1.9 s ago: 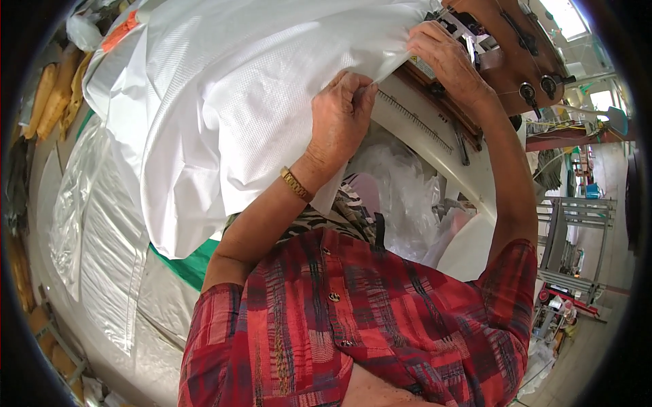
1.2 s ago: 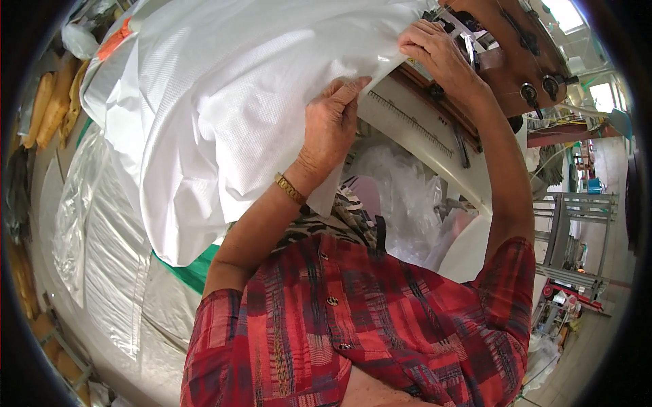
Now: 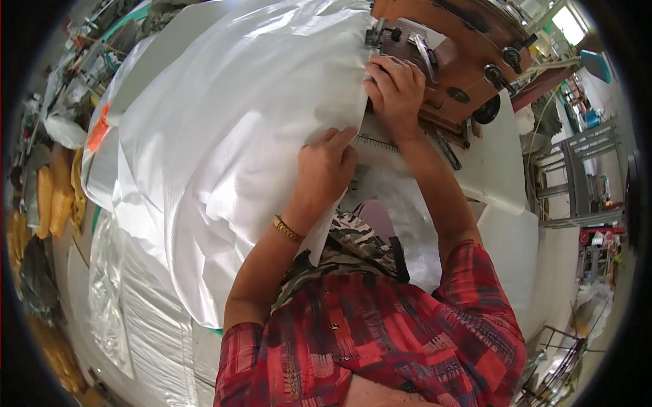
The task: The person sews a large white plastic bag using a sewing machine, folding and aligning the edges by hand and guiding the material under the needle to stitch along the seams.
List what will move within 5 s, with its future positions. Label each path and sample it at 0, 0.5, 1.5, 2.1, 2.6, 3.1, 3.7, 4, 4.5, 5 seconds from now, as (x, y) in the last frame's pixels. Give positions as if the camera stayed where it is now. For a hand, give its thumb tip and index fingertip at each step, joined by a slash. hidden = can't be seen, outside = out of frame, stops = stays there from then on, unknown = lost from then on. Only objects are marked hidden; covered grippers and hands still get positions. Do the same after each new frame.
large white woven plastic bag: (229, 142) (232, 120) (225, 153) (229, 155) (230, 148) (233, 150) (222, 161) (224, 163) (216, 114) (157, 77)
left hand: (346, 150)/(354, 135) (354, 101)/(361, 92) (290, 212)/(277, 194) (264, 267)/(253, 247) (316, 218)/(306, 206) (317, 202)/(319, 190) (318, 197)/(322, 190) (325, 177)/(329, 186) (284, 147)/(272, 162) (317, 120)/(308, 121)
right hand: (362, 83)/(368, 68) (368, 81)/(366, 63) (371, 119)/(381, 94) (330, 181)/(324, 165) (295, 268)/(297, 259) (358, 181)/(373, 171) (329, 201)/(329, 182) (327, 207)/(325, 192) (292, 164)/(305, 149) (201, 105)/(217, 82)

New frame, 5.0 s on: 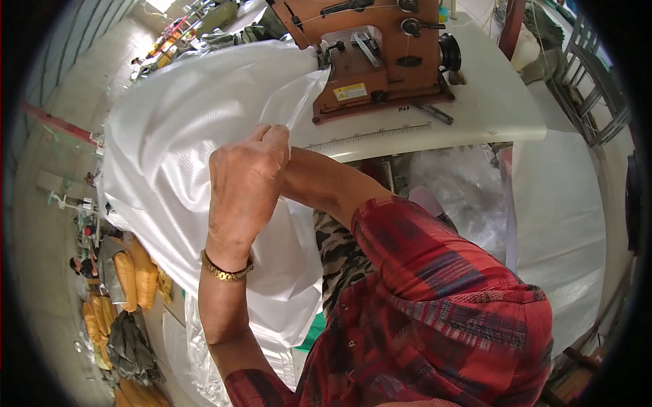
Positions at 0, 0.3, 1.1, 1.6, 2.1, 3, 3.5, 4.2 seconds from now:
large white woven plastic bag: (194, 158) (224, 172) (239, 183) (206, 170) (228, 159) (236, 170) (252, 190) (261, 214)
left hand: (280, 146)/(273, 149) (279, 185)/(279, 177) (315, 191)/(314, 182) (276, 179)/(268, 159) (275, 178)/(274, 168) (317, 200)/(319, 185) (352, 197)/(351, 188) (361, 199)/(354, 185)
right hand: (239, 164)/(244, 143) (254, 197)/(251, 175) (302, 201)/(298, 184) (278, 148)/(272, 136) (273, 157)/(265, 147) (285, 203)/(281, 191) (345, 155)/(348, 165) (365, 164)/(355, 163)

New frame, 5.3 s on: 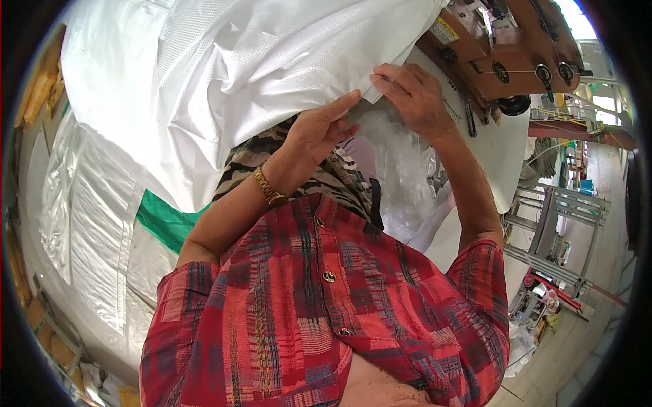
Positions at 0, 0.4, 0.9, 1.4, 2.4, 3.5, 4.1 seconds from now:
large white woven plastic bag: (214, 71) (206, 81) (205, 81) (199, 90) (197, 100) (195, 93) (216, 46)
left hand: (352, 94)/(348, 105) (356, 83)/(355, 97) (347, 82)/(355, 96) (342, 80)/(351, 89) (353, 77)/(348, 94) (353, 81)/(356, 94) (381, 148)/(389, 111)
right hand: (386, 92)/(377, 78) (393, 90)/(386, 74) (386, 89)/(369, 71) (377, 84)/(366, 74) (382, 97)/(372, 83) (372, 86)/(361, 71) (369, 100)/(363, 84)

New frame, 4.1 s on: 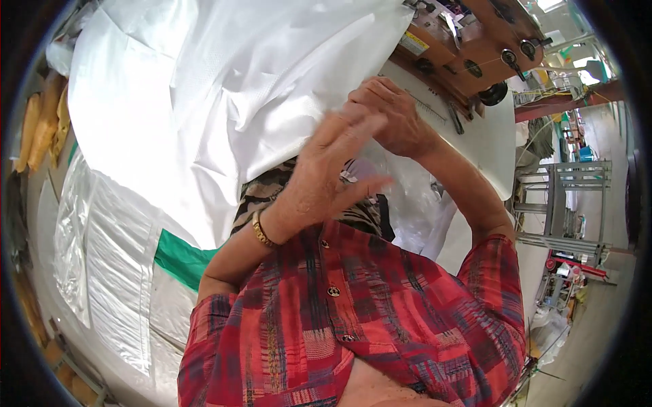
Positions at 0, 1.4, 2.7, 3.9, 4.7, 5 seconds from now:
large white woven plastic bag: (219, 92) (218, 66) (270, 18) (275, 7) (273, 11) (278, 5)
left hand: (375, 158)/(376, 126) (336, 102)/(345, 102) (348, 109)/(347, 117) (379, 54)/(384, 49) (346, 77)/(367, 56) (340, 76)/(365, 56)
right hand: (358, 120)/(351, 107) (362, 74)/(374, 64) (395, 41)/(398, 24) (394, 39)/(395, 24) stops

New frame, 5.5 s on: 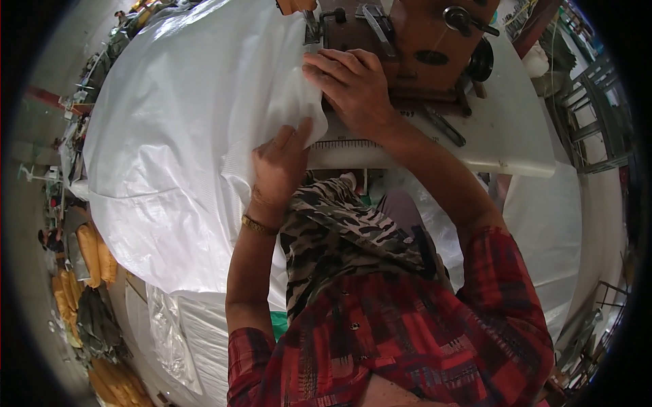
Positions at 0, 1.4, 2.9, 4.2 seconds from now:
large white woven plastic bag: (199, 137) (190, 144) (174, 145) (173, 156)
dark metal thread snips: (445, 127) (445, 127) (445, 127) (453, 140)
left hand: (302, 149)/(310, 124) (295, 121)/(303, 93) (280, 71)/(292, 50) (251, 73)/(249, 75)
right hand: (325, 88)/(309, 72) (320, 93)/(311, 75) (314, 135)/(323, 126) (379, 122)/(388, 115)

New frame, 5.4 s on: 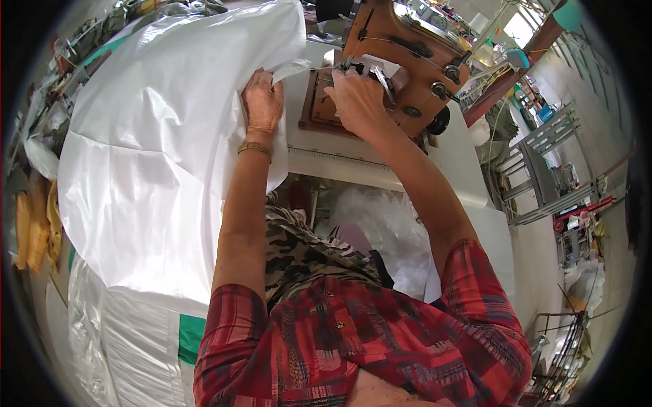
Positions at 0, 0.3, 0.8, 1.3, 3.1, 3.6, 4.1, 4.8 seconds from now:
large white woven plastic bag: (168, 148) (165, 149) (163, 154) (167, 143) (193, 131) stops
dark metal thread snips: (337, 71) (321, 69) (324, 103) (381, 149) (361, 143) stops
left hand: (275, 81)/(272, 78) (277, 81)/(275, 74) (279, 82)/(274, 80) (293, 91)/(276, 94) unknown
right hand: (331, 89)/(338, 80) (334, 84)/(333, 82) (329, 114)/(331, 103) (381, 156)/(385, 142) (378, 148)/(384, 147) (375, 148)/(380, 149) stops

